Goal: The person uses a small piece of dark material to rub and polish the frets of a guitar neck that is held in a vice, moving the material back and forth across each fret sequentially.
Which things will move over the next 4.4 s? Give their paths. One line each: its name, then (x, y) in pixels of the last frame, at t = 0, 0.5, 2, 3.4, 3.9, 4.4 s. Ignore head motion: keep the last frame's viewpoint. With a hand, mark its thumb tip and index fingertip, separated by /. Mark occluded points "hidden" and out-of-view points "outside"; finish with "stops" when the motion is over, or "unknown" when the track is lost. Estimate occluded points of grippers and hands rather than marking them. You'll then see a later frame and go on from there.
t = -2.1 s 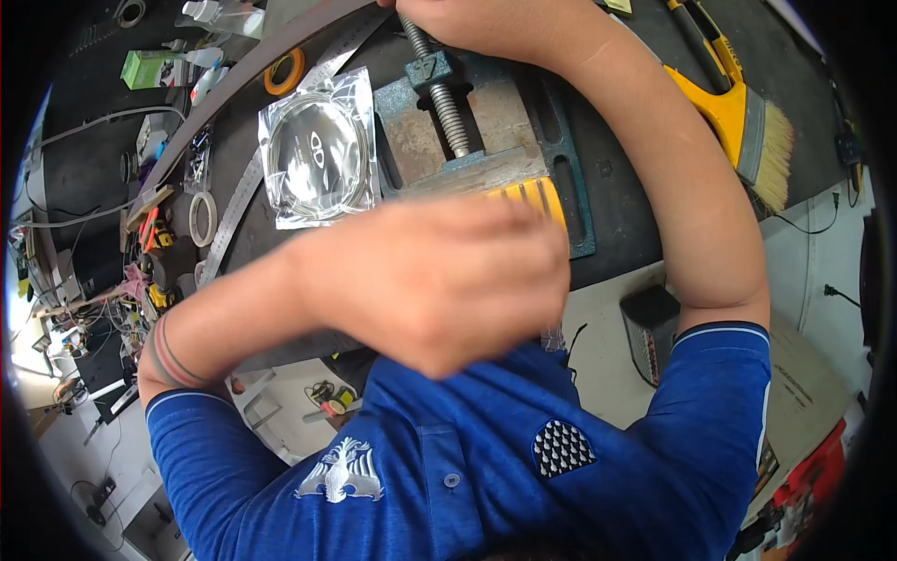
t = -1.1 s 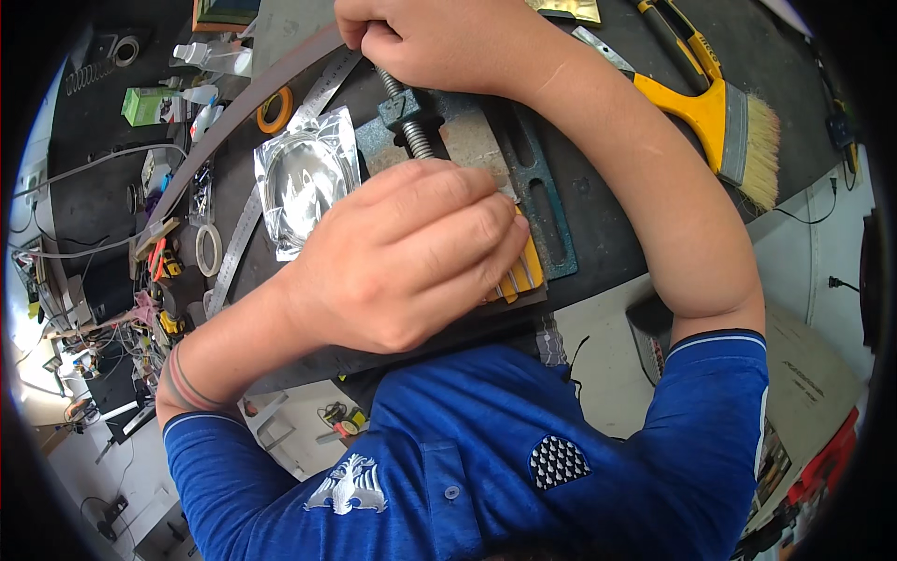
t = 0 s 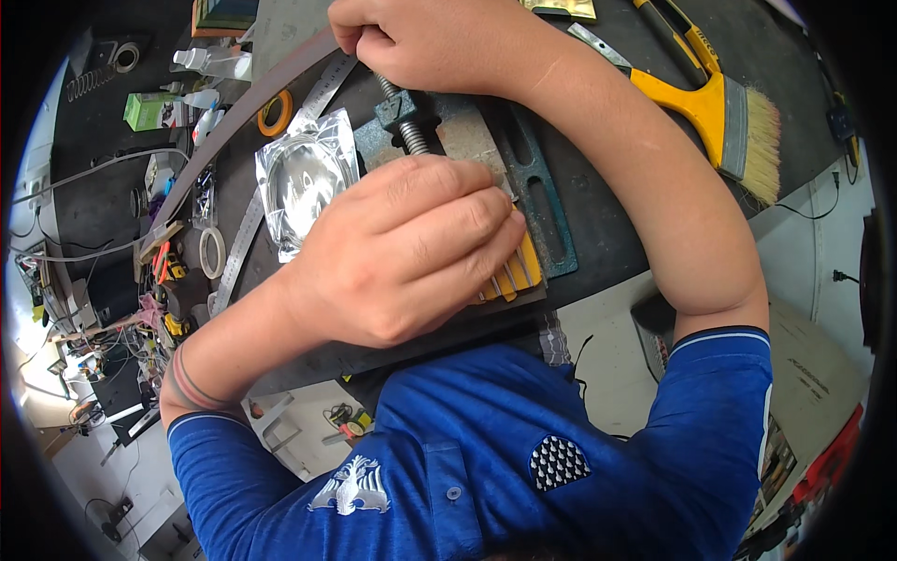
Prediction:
small dark piece of sandpaper: hidden hidden (363, 80) (367, 105) (355, 90) hidden
left hand: (467, 254)/(512, 217) (474, 292)/(510, 264) (373, 87)/(396, 62) (353, 79)/(372, 60) (321, 36)/(344, 28) (440, 281)/(490, 234)
right hand: (370, 33)/(376, 39) (370, 32)/(375, 36) (375, 6)/(363, 15) (412, 57)/(411, 59) (399, 44)/(412, 64) outside/(368, 5)

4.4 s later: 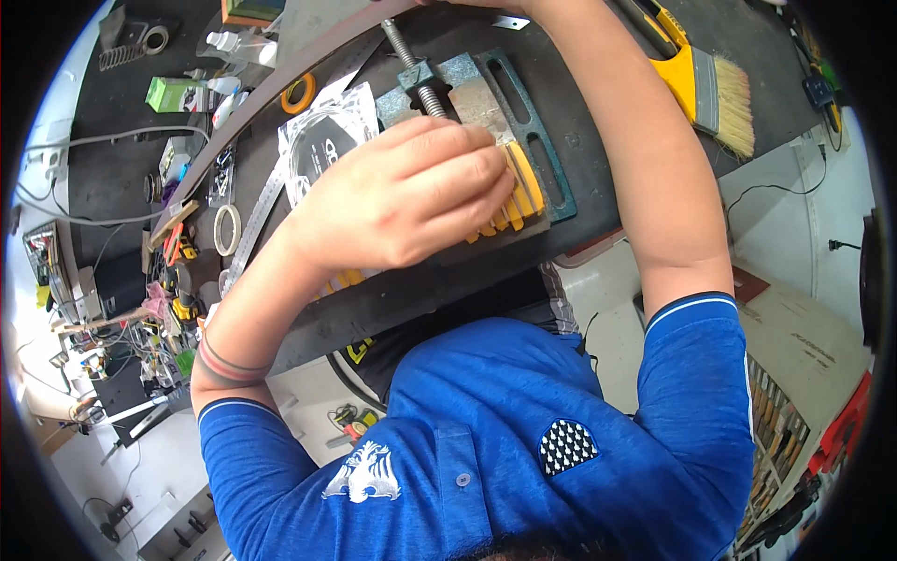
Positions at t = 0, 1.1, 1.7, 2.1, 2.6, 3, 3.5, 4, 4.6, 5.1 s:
left hand: (458, 216)/(501, 170) (467, 218)/(508, 197) (493, 245)/(513, 229) (473, 221)/(496, 191) (478, 214)/(495, 189) (484, 234)/(504, 208) (479, 219)/(498, 191) (471, 228)/(506, 194) (483, 210)/(504, 186) (483, 213)/(501, 188)

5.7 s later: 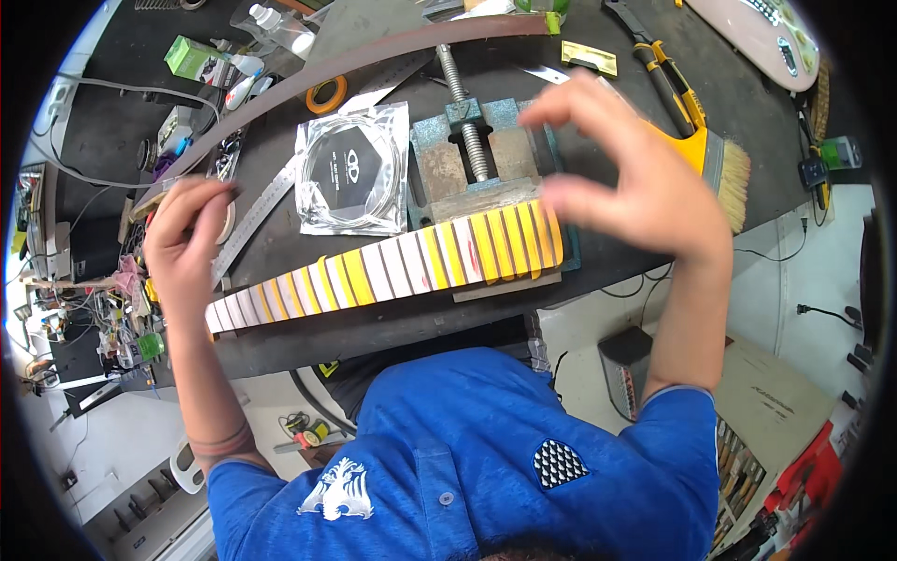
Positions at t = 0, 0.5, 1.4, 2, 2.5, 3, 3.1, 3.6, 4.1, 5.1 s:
small dark piece of sandpaper: (231, 191) (215, 272) (407, 333) hidden hidden hidden hidden hidden hidden hidden
left hand: (220, 202)/(226, 189) (206, 267)/(214, 263) (375, 330)/(385, 320) (492, 244)/(550, 213) (495, 278)/(535, 260) (490, 284)/(535, 264) (489, 245)/(530, 225) (499, 230)/(528, 204) (504, 239)/(525, 219) (485, 254)/(513, 232)
right hand: (544, 203)/(535, 123) (530, 285)/(521, 163) (429, 350)/(434, 331) (461, 42)/(462, 47) (420, 61)/(419, 59) (432, 61)/(425, 60) (430, 62)/(422, 60) (437, 61)/(430, 61) stops

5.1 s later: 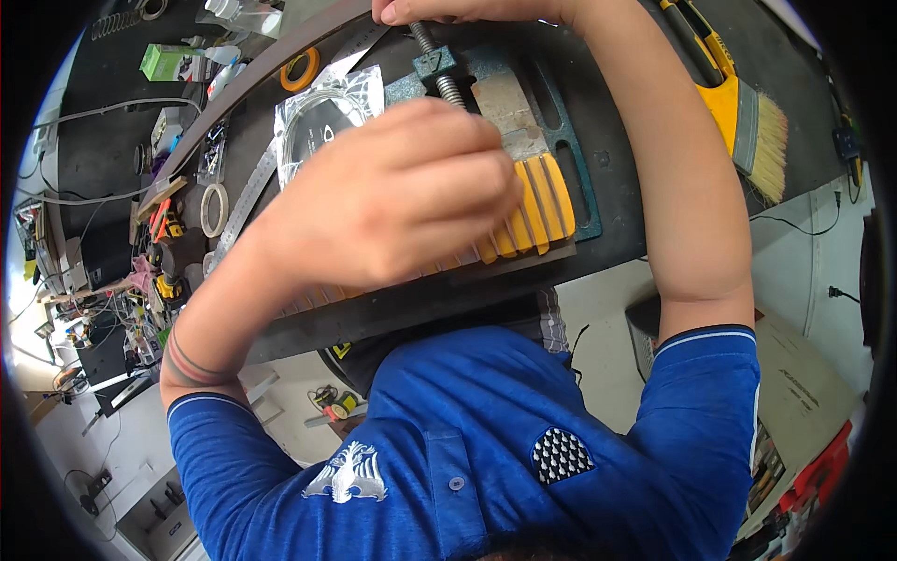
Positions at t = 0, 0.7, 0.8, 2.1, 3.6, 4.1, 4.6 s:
left hand: (465, 231)/(494, 203) (480, 281)/(506, 256) (480, 277)/(507, 254) (475, 277)/(513, 248) (485, 259)/(506, 233) (417, 128)/(452, 108) outside
right hand: (383, 22)/(384, 20) (382, 24)/(383, 23) (381, 23)/(383, 23) (383, 24)/(385, 24) (384, 22)/(385, 22) (385, 22)/(382, 22) outside

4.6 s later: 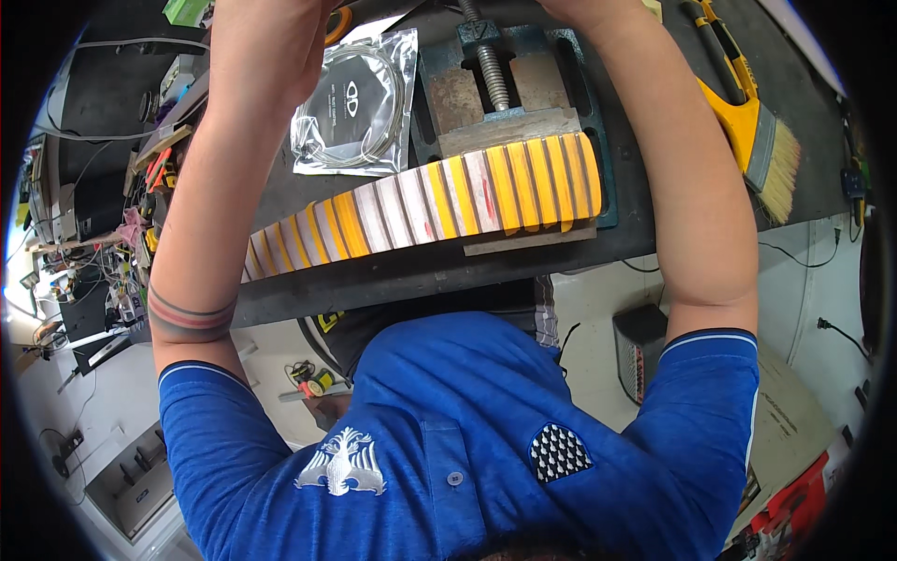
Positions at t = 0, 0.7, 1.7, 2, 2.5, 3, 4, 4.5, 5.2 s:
left hand: outside outside (485, 173)/(533, 155) (467, 209)/(520, 179) (478, 230)/(522, 209) (484, 206)/(515, 187) (481, 220)/(508, 195) (484, 204)/(514, 181) (470, 212)/(516, 172)

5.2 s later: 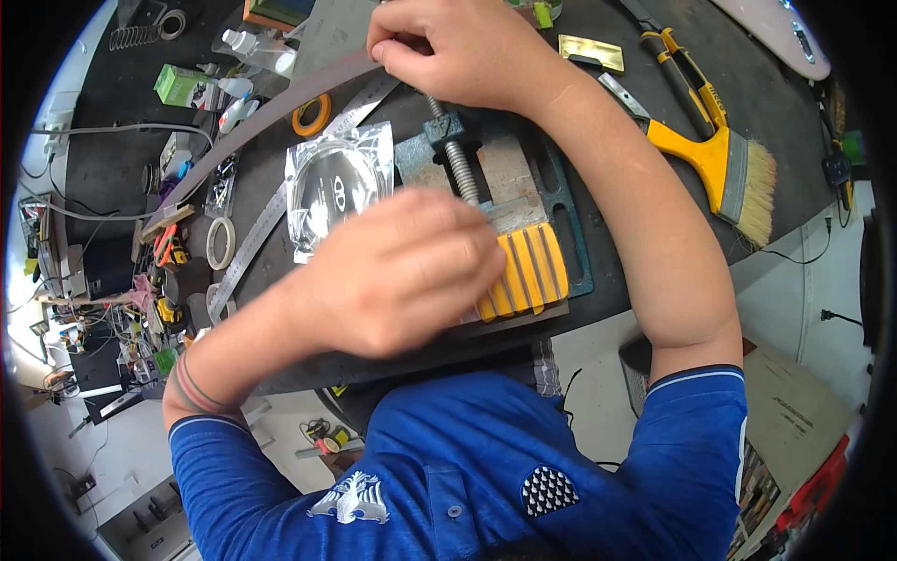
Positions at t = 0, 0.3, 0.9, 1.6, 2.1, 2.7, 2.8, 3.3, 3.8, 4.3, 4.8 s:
left hand: (453, 300)/(490, 262) (465, 322)/(498, 301) (461, 326)/(491, 304) (429, 307)/(478, 277) (452, 340)/(483, 320) (448, 320)/(475, 295) (451, 330)/(484, 308) (454, 323)/(487, 302) (443, 304)/(484, 272) (453, 333)/(481, 313) (441, 308)/(475, 282)

